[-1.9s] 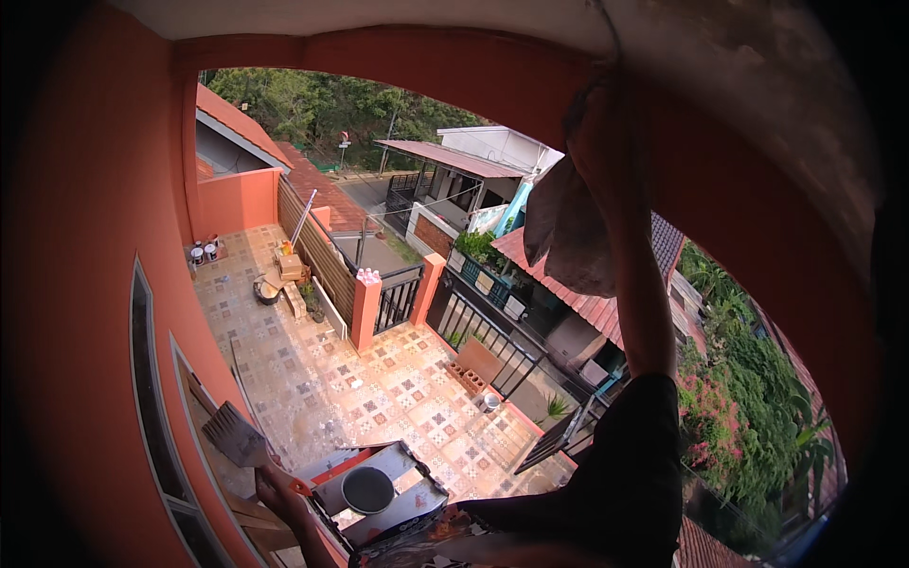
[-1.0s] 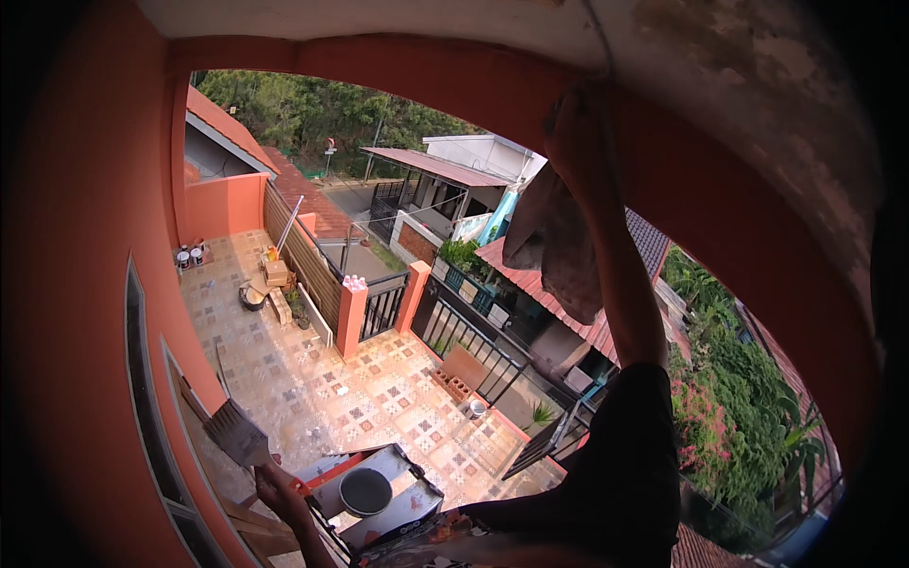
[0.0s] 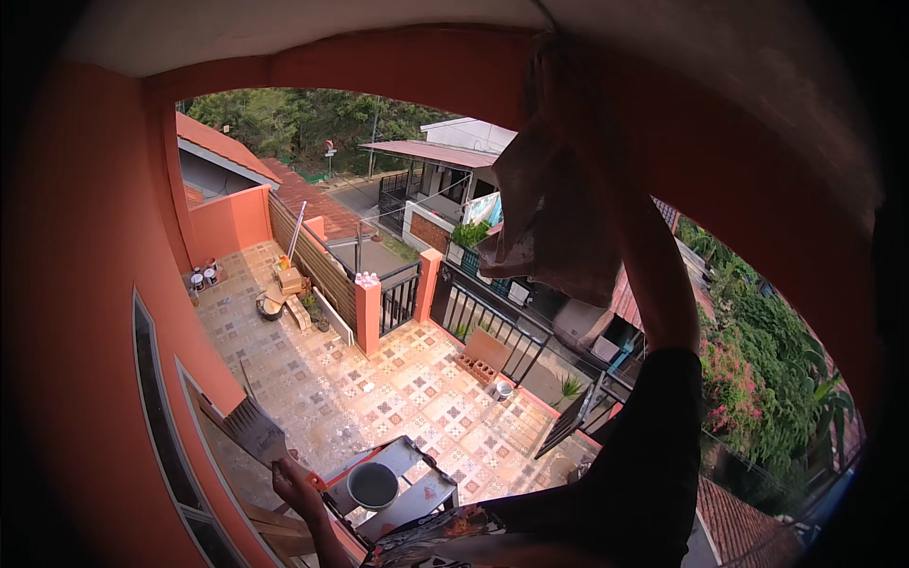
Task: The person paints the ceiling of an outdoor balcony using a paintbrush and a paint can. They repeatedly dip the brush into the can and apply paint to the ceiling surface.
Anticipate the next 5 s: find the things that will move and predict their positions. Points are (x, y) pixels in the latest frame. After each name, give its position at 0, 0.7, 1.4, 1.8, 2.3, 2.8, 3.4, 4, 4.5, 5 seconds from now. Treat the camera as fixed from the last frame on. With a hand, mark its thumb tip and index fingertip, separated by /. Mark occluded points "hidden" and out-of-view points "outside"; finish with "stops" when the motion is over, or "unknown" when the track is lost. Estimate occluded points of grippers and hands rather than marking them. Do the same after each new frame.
wide paintbrush with orange-tipped handle: (266, 440) (272, 444) (254, 472) (275, 462) (342, 444) (385, 437) (376, 478) (367, 481) (371, 479) (361, 484)
grey cloth rag: (547, 206) (498, 355) (443, 449) (413, 467) (441, 483) stops
left hand: (281, 459)/(289, 453) (288, 467)/(297, 458) (272, 492)/(280, 482) (292, 484)/(302, 476) (350, 462)/(362, 458) (350, 477)/(355, 472) (346, 509)/(322, 505) (346, 514)/(322, 501) (353, 514)/(330, 496) (394, 498)/(342, 480)
right hand: (540, 80)/(546, 63) (492, 318)/(508, 309) (448, 414)/(455, 413) (420, 471)/(415, 463) (419, 476)/(412, 466) (419, 453)/(411, 452) (384, 461)/(385, 459) (371, 464)/(370, 461) (374, 470)/(378, 466) (372, 471)/(363, 470)

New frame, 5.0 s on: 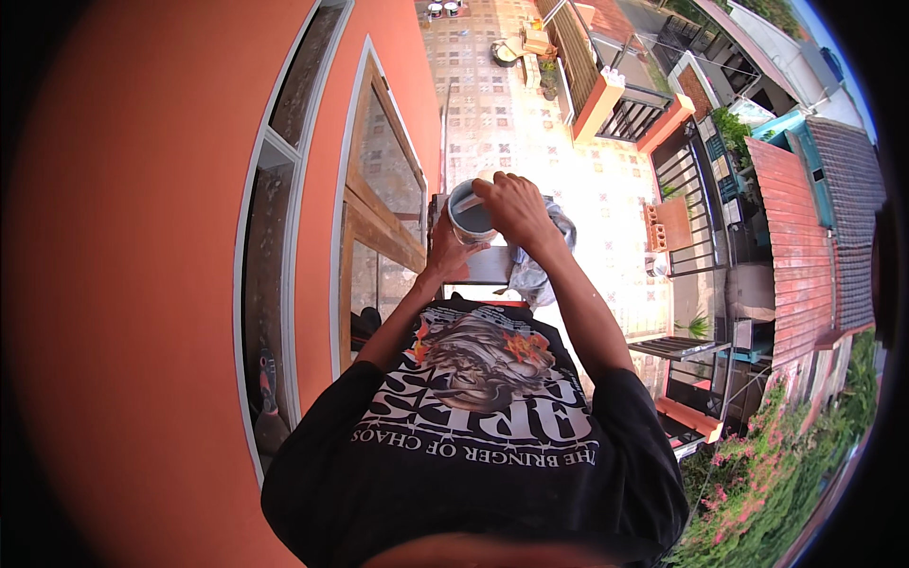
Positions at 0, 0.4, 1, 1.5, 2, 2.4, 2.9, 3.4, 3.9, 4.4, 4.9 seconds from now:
wide paintbrush with orange-tipped handle: (472, 203) (479, 196) (483, 206) (496, 206) (517, 193) (583, 138) (639, 92) (658, 16) hidden hidden hidden
left hand: (492, 246)/(461, 195) (490, 242)/(462, 197) (490, 244)/(462, 197) (490, 242)/(463, 198) (487, 242)/(463, 200) (486, 246)/(457, 199) (479, 249)/(461, 203) (444, 242)/(429, 214) stops
right hand: (492, 198)/(485, 192) (503, 204)/(500, 193) (497, 191)/(507, 199) (532, 198)/(526, 215) (568, 207)/(554, 213) (614, 197)/(589, 180) (631, 159)/(620, 136) (671, 81)/(655, 51) unknown

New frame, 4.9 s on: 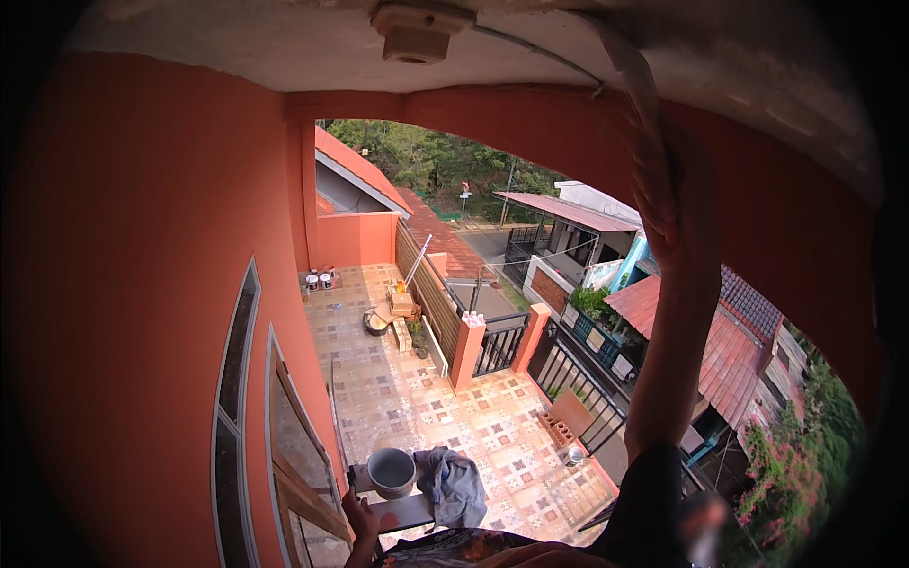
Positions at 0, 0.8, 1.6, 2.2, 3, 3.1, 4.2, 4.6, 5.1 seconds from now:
wide paintbrush with orange-tipped handle: (635, 78) (566, 75) (586, 75) (564, 57) (773, 127) (774, 126) (694, 93) (710, 120) (578, 91)
right hand: (665, 123)/(631, 129) (559, 109)/(549, 112) (602, 119)/(586, 141) (604, 97)/(579, 124) (771, 205)/(745, 222) (766, 211)/(738, 228) (710, 154)/(681, 178) (676, 178)/(678, 170) (594, 127)/(578, 163)

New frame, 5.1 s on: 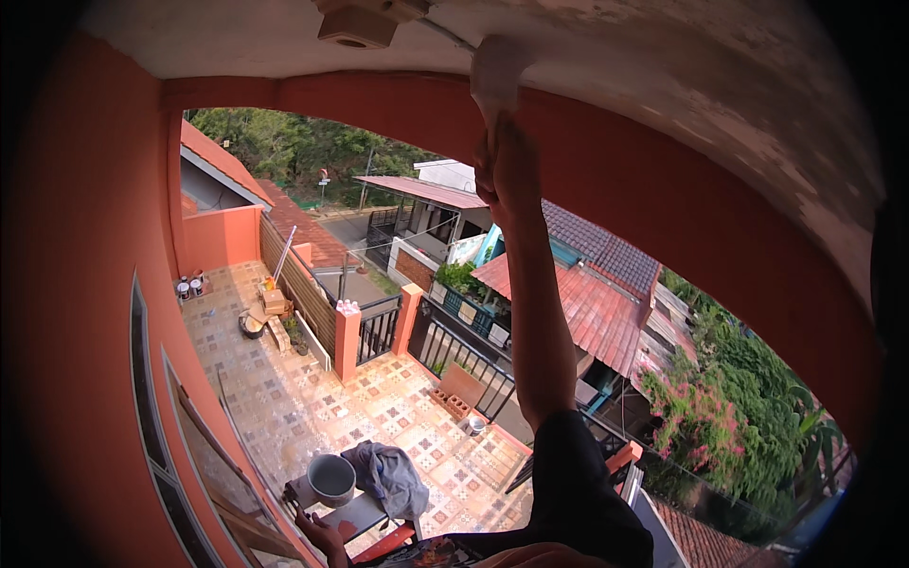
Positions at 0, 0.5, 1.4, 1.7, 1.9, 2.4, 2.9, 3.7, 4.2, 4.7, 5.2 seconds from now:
wide paintbrush with orange-tipped handle: (496, 85) (551, 86) (688, 133) (699, 160) (633, 110) (526, 108) (688, 152) (526, 103) (637, 134) (725, 209) (573, 119)
right hand: (506, 119)/(488, 152) (562, 118)/(549, 157) (679, 180)/(649, 195) (678, 201)/(636, 209) (609, 137)/(580, 150) (535, 131)/(526, 171) (632, 189)/(644, 174) (517, 140)/(518, 136) (631, 173)/(631, 161) (673, 220)/(695, 214) (544, 136)/(572, 132)

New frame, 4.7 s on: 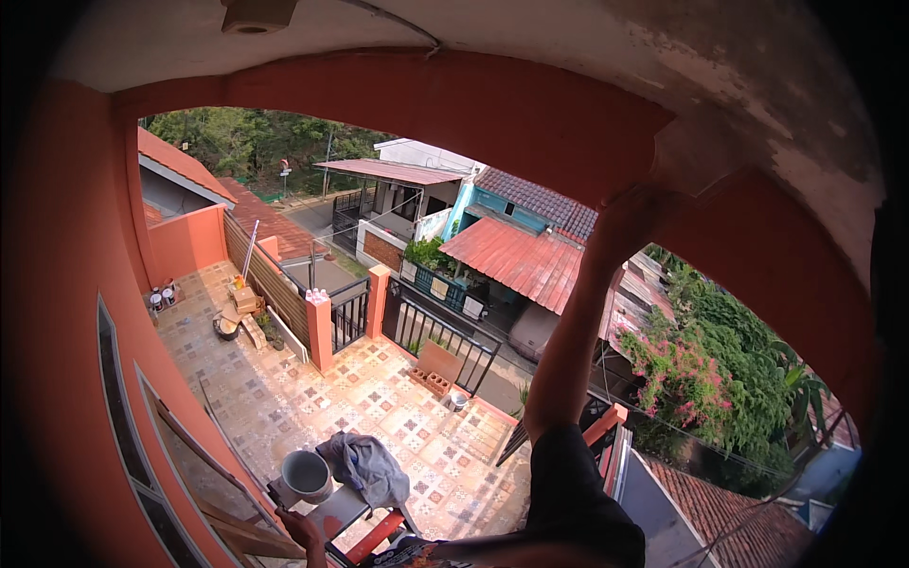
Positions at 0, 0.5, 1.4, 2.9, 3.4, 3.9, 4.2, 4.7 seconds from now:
wide paintbrush with orange-tipped handle: (687, 162) (512, 78) (640, 133) (695, 178) (528, 91) (696, 172) (589, 95) (394, 215)
right hand: (629, 176)/(654, 169) (481, 99)/(513, 92) (586, 154)/(603, 148) (642, 183)/(655, 180) (518, 123)/(536, 104) (619, 184)/(643, 179) (530, 117)/(577, 112) (392, 248)/(387, 238)

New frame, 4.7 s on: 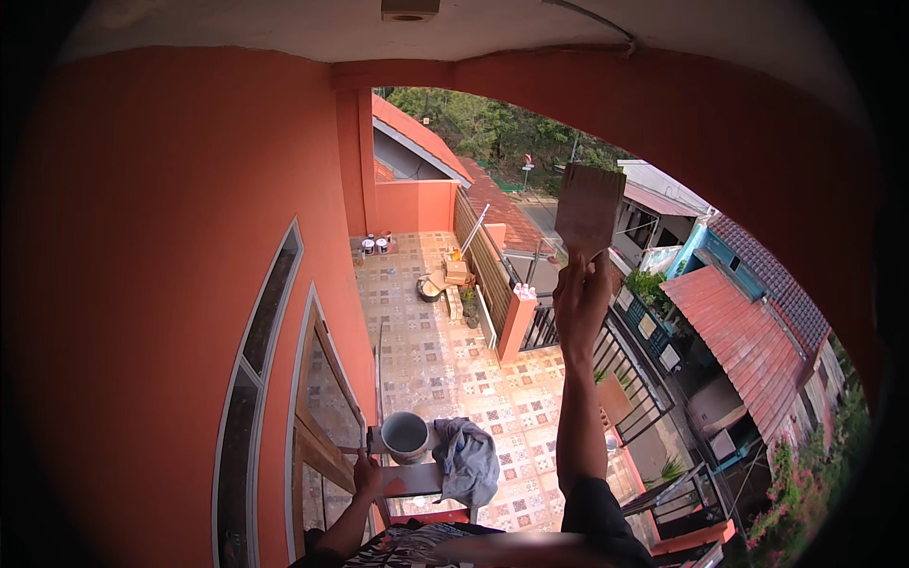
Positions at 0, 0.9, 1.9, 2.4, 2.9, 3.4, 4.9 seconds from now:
wide paintbrush with orange-tipped handle: (587, 224) (477, 423) (464, 422) (460, 424) (463, 421) (456, 428) (472, 431)
right hand: (576, 259)/(576, 248) (474, 439)/(470, 441) (460, 438)/(458, 441) (457, 437)/(458, 447) (460, 434)/(458, 443) (452, 444)/(450, 445) (477, 448)/(477, 452)

